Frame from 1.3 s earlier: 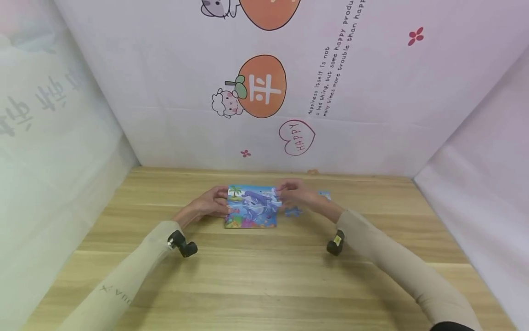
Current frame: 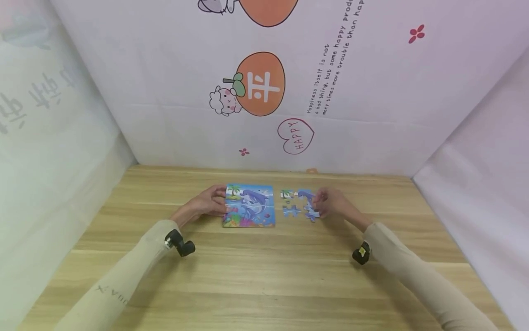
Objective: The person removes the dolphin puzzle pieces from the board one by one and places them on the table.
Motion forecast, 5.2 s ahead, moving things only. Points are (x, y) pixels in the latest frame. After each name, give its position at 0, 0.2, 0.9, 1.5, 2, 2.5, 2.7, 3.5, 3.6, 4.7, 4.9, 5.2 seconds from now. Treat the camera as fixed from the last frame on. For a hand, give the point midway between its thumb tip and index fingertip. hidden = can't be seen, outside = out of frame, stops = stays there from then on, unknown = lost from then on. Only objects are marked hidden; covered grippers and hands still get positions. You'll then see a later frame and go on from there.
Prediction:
blue dolphin-tail puzzle piece: (266, 205) (266, 205) (266, 205) (266, 205) (266, 205) (266, 205) (266, 205) (261, 205) (261, 205) (289, 192) (303, 198) (318, 200)
right hand: (320, 206) (319, 206) (318, 204) (283, 201) (262, 206) (262, 209) (262, 209) (267, 213) (268, 213) (294, 191) (307, 196) (325, 198)

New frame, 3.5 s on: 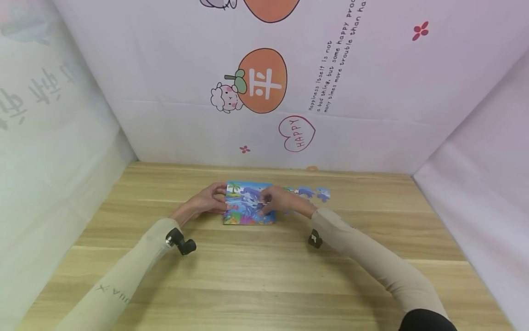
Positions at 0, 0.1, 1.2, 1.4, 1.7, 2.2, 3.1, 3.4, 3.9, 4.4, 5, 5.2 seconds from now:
blue dolphin-tail puzzle piece: (262, 203) (263, 202) (290, 190) (304, 196) (320, 198) (329, 209) stops
right hand: (268, 211) (269, 211) (295, 189) (308, 194) (326, 196) (337, 206) (337, 207) (328, 201) (277, 206) (248, 210) (238, 213) (238, 211)

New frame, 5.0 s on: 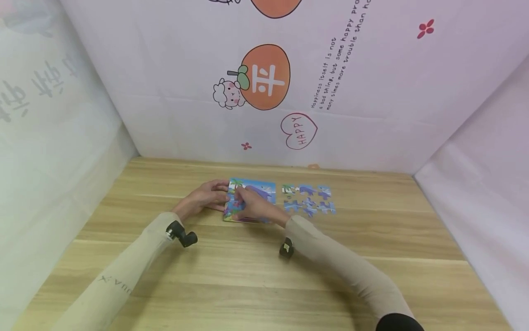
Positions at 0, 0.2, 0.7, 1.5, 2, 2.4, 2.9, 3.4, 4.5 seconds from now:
green and yellow coral corner puzzle piece: (231, 214) (231, 214) (233, 210) (243, 206) (272, 208) (294, 219) (294, 223) stops
right hand: (239, 210) (239, 208) (239, 205) (249, 197) (279, 199) (301, 213) (304, 219) (301, 217) (250, 215)

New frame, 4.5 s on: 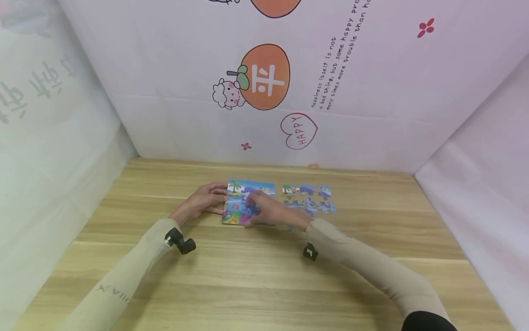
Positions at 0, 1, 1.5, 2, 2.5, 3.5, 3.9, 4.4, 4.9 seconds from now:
pink and purple coral puzzle piece: (246, 220) (247, 218) (257, 207) (276, 203) (305, 213) (314, 225) stops
right hand: (250, 215) (252, 220) (257, 205) (285, 200) (316, 206) (328, 223) (323, 216) (278, 211) (273, 219)

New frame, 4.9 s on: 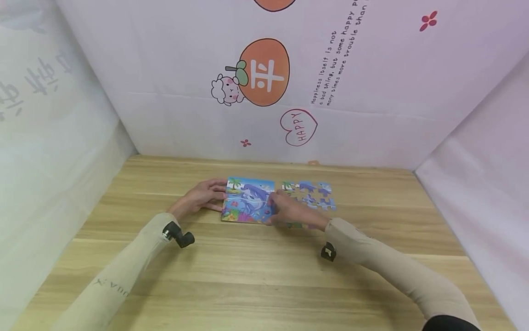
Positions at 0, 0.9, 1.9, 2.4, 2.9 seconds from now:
blue corner puzzle piece with red fish: (265, 216) (277, 207) (338, 224) stops
right hand: (272, 216) (288, 202) (347, 222) stops

